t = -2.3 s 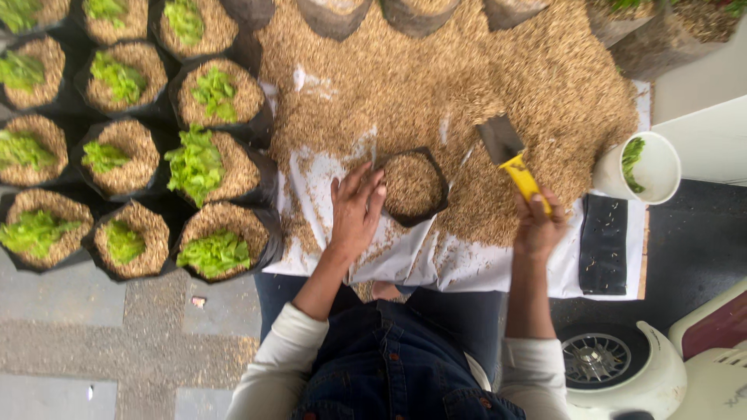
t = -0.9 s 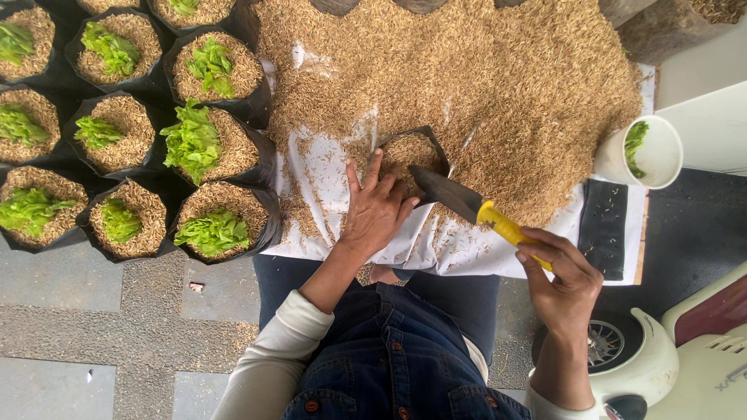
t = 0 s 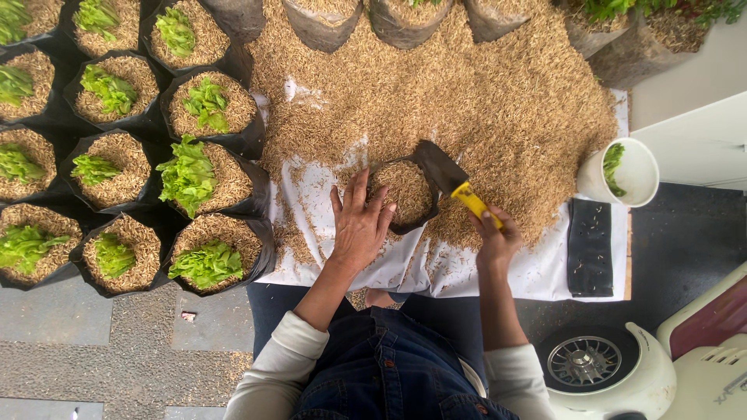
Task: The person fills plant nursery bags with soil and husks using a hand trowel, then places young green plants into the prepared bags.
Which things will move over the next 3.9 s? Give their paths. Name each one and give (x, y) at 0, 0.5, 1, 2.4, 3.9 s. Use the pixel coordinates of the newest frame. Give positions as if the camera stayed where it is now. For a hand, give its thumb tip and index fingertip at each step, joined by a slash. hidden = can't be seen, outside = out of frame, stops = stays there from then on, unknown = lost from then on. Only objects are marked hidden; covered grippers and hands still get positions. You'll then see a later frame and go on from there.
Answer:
yellow-handled hand trowel: (459, 188) (475, 174) (496, 195) (464, 176) (452, 271)
left hand: (395, 205)/(386, 192) (381, 192)/(373, 176) (378, 189)/(372, 174) (372, 197)/(375, 183) (394, 199)/(386, 198)
right hand: (483, 214)/(487, 206) (502, 203)/(508, 197) (523, 235)/(527, 228) (446, 180)/(443, 187) (463, 297)/(465, 279)

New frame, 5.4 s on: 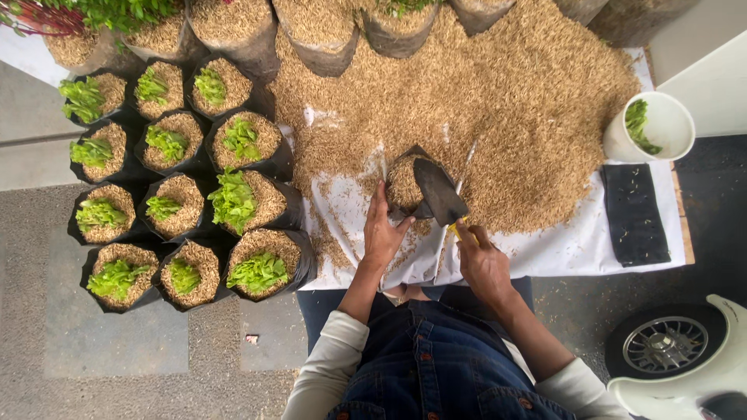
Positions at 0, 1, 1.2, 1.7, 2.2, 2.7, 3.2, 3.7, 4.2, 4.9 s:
yellow-handled hand trowel: (448, 215) (443, 221) (454, 217) (432, 224) (451, 220) (480, 220) (437, 223) (441, 213) (461, 217) (450, 227)
left hand: (413, 217)/(380, 180) (406, 222)/(377, 184) (413, 222)/(380, 183) (410, 224)/(379, 184) (426, 226)/(387, 183) (433, 219)/(429, 219) (387, 202)/(381, 192) (388, 203)/(382, 191) (393, 198)/(389, 189) (393, 205)/(391, 197)
right hand: (461, 246)/(458, 222) (458, 250)/(451, 230) (467, 245)/(460, 223) (447, 248)/(436, 228) (466, 244)/(458, 224) (493, 248)/(486, 225) (452, 244)/(441, 231) (452, 236)/(444, 219) (476, 239)/(467, 222) (469, 243)/(457, 235)

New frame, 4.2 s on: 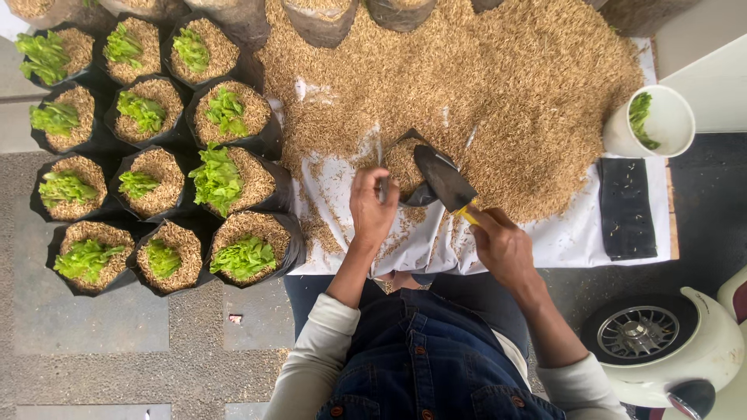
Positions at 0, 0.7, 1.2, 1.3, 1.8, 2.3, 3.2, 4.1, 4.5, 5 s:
yellow-handled hand trowel: (460, 204) (448, 215) (458, 201) (474, 191) (499, 175) stops
green lettuce seedling: (640, 118) (640, 118) (640, 118) (640, 118) (640, 118) (645, 112) (693, 103) (452, 188) (394, 179) (406, 177)
small green leaf sprig: hidden hidden hidden hidden hidden hidden hidden (486, 200) (457, 224) (712, 104)
left hand: (391, 182)/(387, 172) (391, 190)/(389, 181) (402, 193)/(400, 182) (399, 192)/(397, 182) (396, 197)/(397, 184) (391, 189)/(392, 178) (404, 189)/(399, 173) (446, 209)/(458, 193) (391, 200)/(398, 180) (405, 202)/(408, 182)
right hand: (474, 228)/(466, 210) (468, 233)/(456, 223) (475, 222)/(466, 209) (487, 212)/(481, 198) (635, 140)/(634, 144) (660, 116)/(662, 108) (678, 114)/(711, 87) (495, 191)/(506, 160) (458, 227)/(461, 216) (713, 116)/(719, 108)

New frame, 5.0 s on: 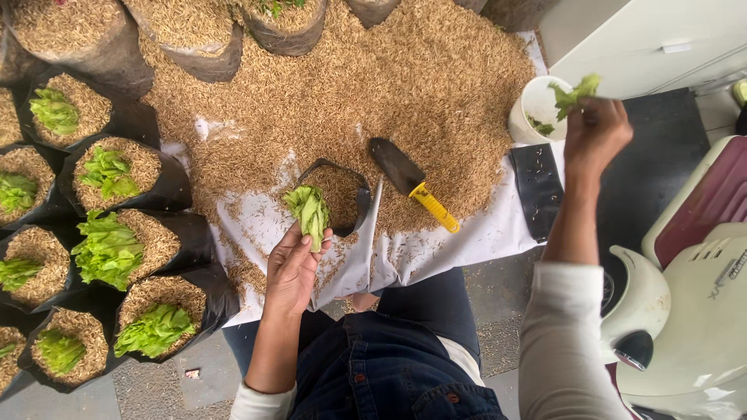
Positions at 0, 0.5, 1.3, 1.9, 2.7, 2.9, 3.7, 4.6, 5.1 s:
yellow-handled hand trowel: (416, 187) (416, 187) (416, 187) (416, 187) (416, 187) (416, 187) (416, 187) (404, 179) (376, 137)
green lettuce seedling: (308, 212) (349, 223) (324, 189) (323, 200) (327, 198) (333, 193) (318, 198) (325, 191) (323, 191)
small green leaf sprig: (574, 94) (532, 109) stops
left hand: (310, 240)/(313, 216) (348, 253)/(342, 222) (304, 212)/(293, 191) (303, 210)/(294, 191) (318, 205)/(314, 189) (327, 201)/(325, 190) (327, 206)/(313, 186) (330, 202)/(328, 193) (329, 201)/(326, 193)
right hand: (577, 106)/(578, 99) (361, 275)/(354, 205) (329, 193)/(318, 184) (332, 197)/(314, 195) (335, 205)/(318, 189) (346, 197)/(328, 185) (340, 200)/(321, 184) (424, 202)/(416, 183) (391, 161)/(385, 143)

